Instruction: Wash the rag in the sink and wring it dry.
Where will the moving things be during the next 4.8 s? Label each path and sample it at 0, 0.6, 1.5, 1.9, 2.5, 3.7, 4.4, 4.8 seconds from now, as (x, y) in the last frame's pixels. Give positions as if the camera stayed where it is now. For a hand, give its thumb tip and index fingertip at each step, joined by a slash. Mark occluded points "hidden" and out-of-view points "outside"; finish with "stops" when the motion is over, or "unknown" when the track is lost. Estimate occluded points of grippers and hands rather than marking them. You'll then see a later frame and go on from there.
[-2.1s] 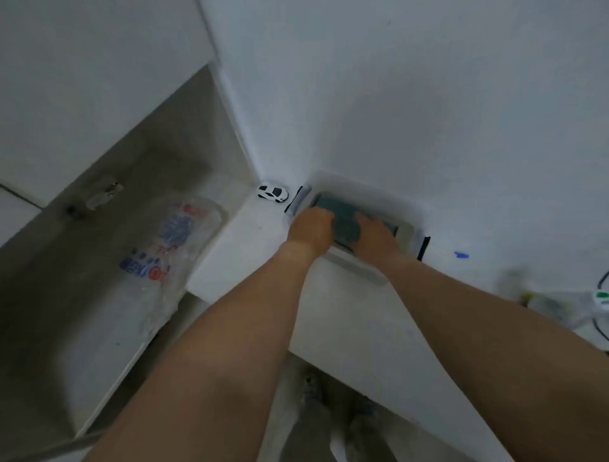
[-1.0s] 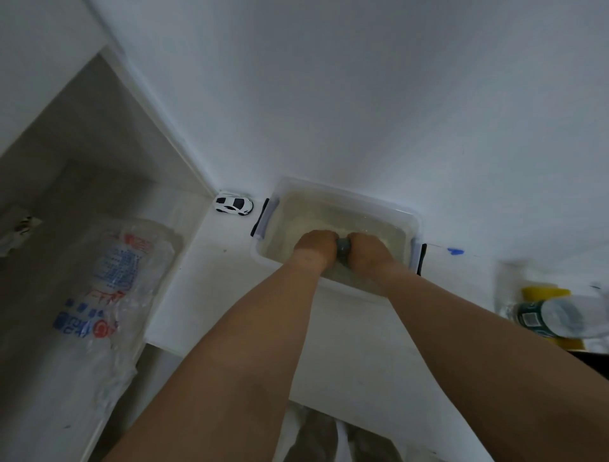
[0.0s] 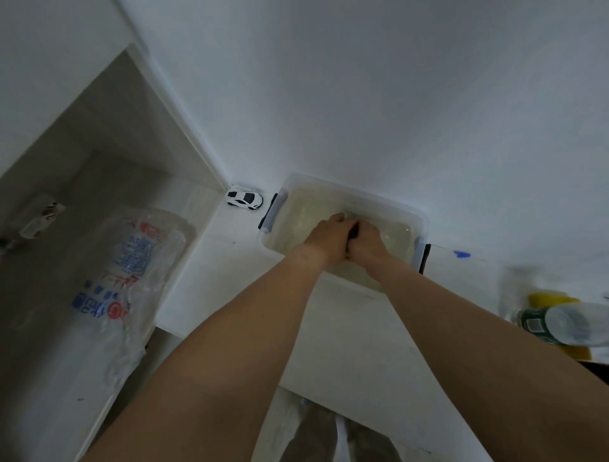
blue-green textured rag: (352, 229) (344, 248) (359, 216) (357, 214) (355, 212) (358, 207) (345, 215) (338, 220)
left hand: (346, 250)/(356, 221) (332, 242)/(332, 227) (337, 229)/(352, 200) (337, 228)/(339, 224) (328, 238)/(344, 196) (331, 228)/(353, 186) (344, 229)/(335, 225) (338, 240)/(342, 234)
right hand: (344, 240)/(344, 228) (347, 247)/(339, 249) (358, 208)/(356, 211) (349, 201)/(348, 224) (351, 208)/(345, 210) (358, 201)/(354, 205) (346, 205)/(343, 190) (341, 197)/(346, 220)

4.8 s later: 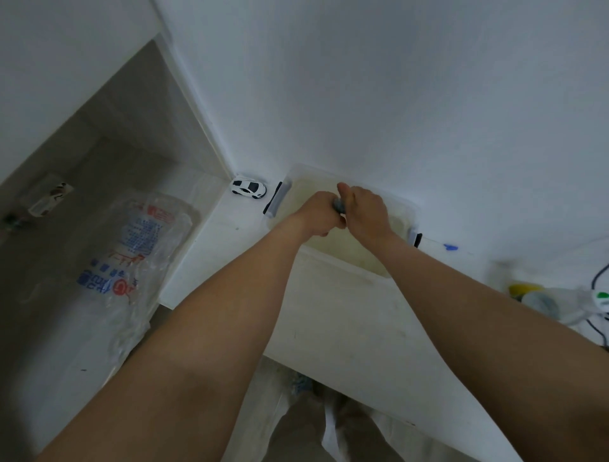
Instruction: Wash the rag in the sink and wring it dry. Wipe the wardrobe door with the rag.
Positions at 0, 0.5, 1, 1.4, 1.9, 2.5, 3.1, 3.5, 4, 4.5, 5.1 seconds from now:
blue-green textured rag: (339, 206) (314, 184) (182, 398) outside outside outside hidden hidden hidden hidden hidden
left hand: (337, 225)/(341, 219) (317, 187)/(309, 180) (168, 384)/(151, 390) outside outside outside unknown
right hand: (342, 184)/(345, 207) (320, 197)/(326, 208) (188, 374)/(195, 384) outside outside outside unknown

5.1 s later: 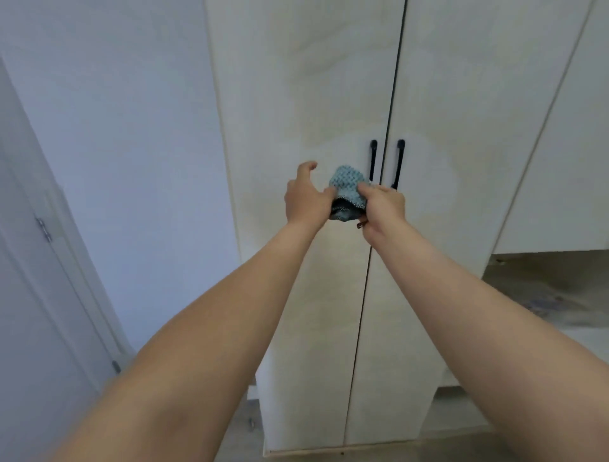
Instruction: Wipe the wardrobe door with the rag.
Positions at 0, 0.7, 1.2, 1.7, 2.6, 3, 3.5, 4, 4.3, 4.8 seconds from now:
blue-green textured rag: (347, 191) outside outside outside outside outside outside outside outside outside
left hand: (333, 187)/(321, 169) outside outside outside outside outside outside outside outside outside
right hand: (356, 187)/(359, 190) outside outside outside outside outside outside outside outside outside

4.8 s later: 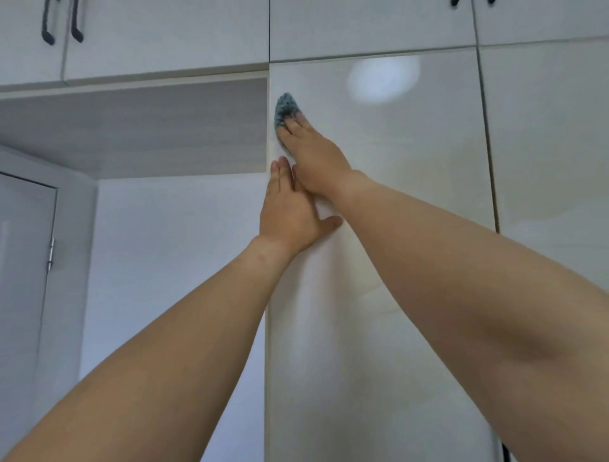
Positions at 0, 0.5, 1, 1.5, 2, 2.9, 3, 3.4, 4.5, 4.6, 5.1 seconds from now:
blue-green textured rag: (286, 111) (472, 104) (274, 141) (477, 129) (289, 141) (313, 164) (403, 163) (368, 165) (267, 202) (292, 204) (410, 204)
left hand: (346, 208)/(290, 159) (344, 215)/(291, 162) (334, 211)/(300, 176) (331, 226)/(289, 179) (329, 225)/(290, 184) (319, 262)/(282, 215) (323, 263)/(283, 215) (318, 274)/(279, 225) (302, 284)/(279, 248) (313, 290)/(276, 246) (321, 304)/(277, 254)
right hand: (294, 153)/(279, 119) (460, 140)/(464, 106) (293, 173)/(269, 145) (463, 150)/(464, 134) (299, 171)/(287, 155) (321, 191)/(310, 172) (402, 192)/(401, 172) (359, 187)/(363, 171) (270, 234)/(257, 204) (304, 233)/(288, 208) (400, 229)/(405, 202)

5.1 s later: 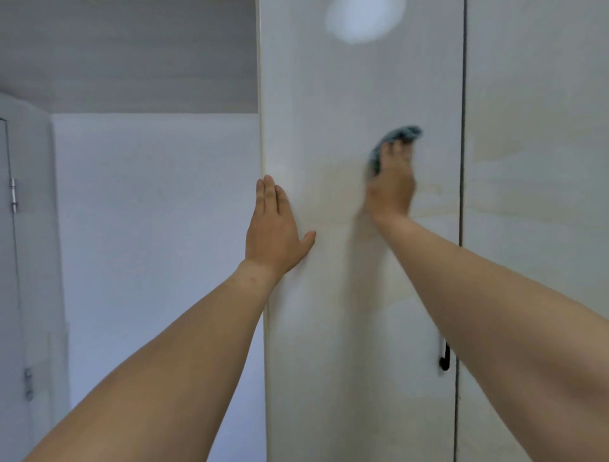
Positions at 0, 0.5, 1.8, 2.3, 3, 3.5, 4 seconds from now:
blue-green textured rag: (393, 141) (389, 160) (286, 173) (449, 198) (428, 201) (280, 213) (285, 222)
left hand: (313, 229)/(272, 186) (302, 235)/(271, 200) (288, 251)/(271, 212) (281, 259)/(271, 217) (291, 272)/(271, 231) (298, 280)/(275, 240) (305, 288)/(277, 251)
right hand: (383, 164)/(389, 140) (390, 182)/(384, 169) (289, 200)/(286, 175) (436, 229)/(453, 197) (422, 226)/(425, 204) (282, 238)/(280, 230) (296, 235)/(296, 216)

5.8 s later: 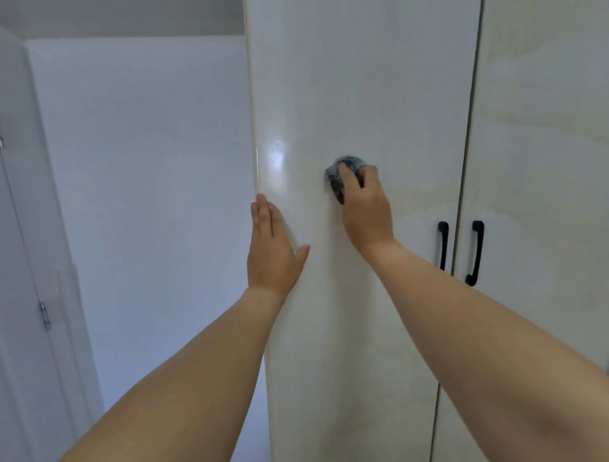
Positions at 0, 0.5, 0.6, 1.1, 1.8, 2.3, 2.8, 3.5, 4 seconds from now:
blue-green textured rag: (344, 174) (343, 186) (288, 184) (385, 200) (290, 210) (416, 201) (293, 225) (382, 198) (454, 235)
left hand: (306, 242)/(263, 201) (301, 246)/(263, 202) (292, 253)/(272, 210) (282, 255)/(261, 215) (282, 264)/(266, 220) (277, 270)/(262, 223) (263, 275)/(255, 234) (354, 273)/(343, 218) (370, 277)/(356, 223)
right hand: (347, 190)/(340, 165) (344, 207)/(347, 187) (282, 198)/(278, 192) (393, 219)/(400, 202) (294, 223)/(294, 213) (410, 219)/(433, 205) (301, 237)/(293, 228) (395, 206)/(395, 186) (465, 256)/(455, 241)

